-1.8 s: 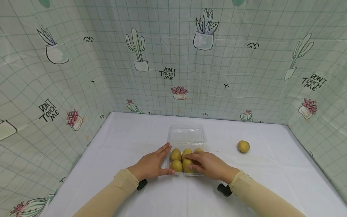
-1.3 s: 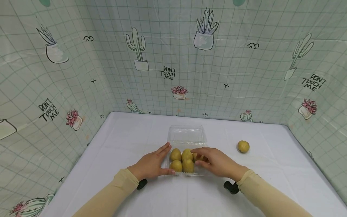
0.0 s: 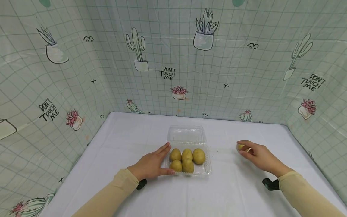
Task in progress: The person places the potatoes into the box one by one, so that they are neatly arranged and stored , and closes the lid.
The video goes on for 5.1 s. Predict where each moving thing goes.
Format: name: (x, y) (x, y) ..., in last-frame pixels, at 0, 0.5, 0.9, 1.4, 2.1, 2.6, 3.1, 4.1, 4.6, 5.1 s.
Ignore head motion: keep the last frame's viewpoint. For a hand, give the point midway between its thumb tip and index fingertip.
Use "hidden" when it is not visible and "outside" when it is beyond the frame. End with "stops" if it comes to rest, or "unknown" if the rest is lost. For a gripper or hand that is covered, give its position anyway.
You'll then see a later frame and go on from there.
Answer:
yellow potato: (242, 146) (243, 147) (243, 146) (241, 146) (240, 146) (239, 147) (237, 148) (230, 149) (225, 149) (218, 149)
right hand: (238, 147) (244, 145) (244, 146) (242, 144) (239, 144) (236, 145) (235, 146) (227, 147) (223, 148) (216, 148)

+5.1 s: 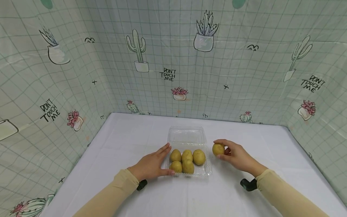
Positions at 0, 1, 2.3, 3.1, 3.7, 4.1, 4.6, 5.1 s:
yellow potato: (219, 149) (208, 156) (202, 165) (202, 166) stops
right hand: (216, 149) (206, 154) (199, 165) (199, 165) (200, 164) (200, 164) (205, 155) (206, 148)

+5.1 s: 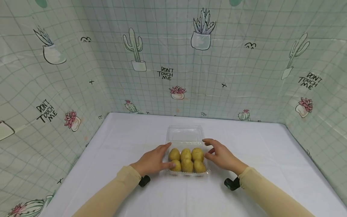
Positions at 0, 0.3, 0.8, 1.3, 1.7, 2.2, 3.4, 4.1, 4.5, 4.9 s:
clear plastic box with hinged lid: (186, 151) (186, 151) (186, 151) (186, 148) (186, 148) (187, 150) (187, 155) (187, 158) stops
left hand: (175, 152) (175, 150) (174, 145) (172, 140) (173, 138) (172, 136) (169, 146) (168, 152) (169, 155) (170, 157)
right hand: (205, 147) (203, 146) (204, 144) (203, 143) (204, 140) (206, 138) (214, 147) (212, 153) (212, 156) (211, 159)

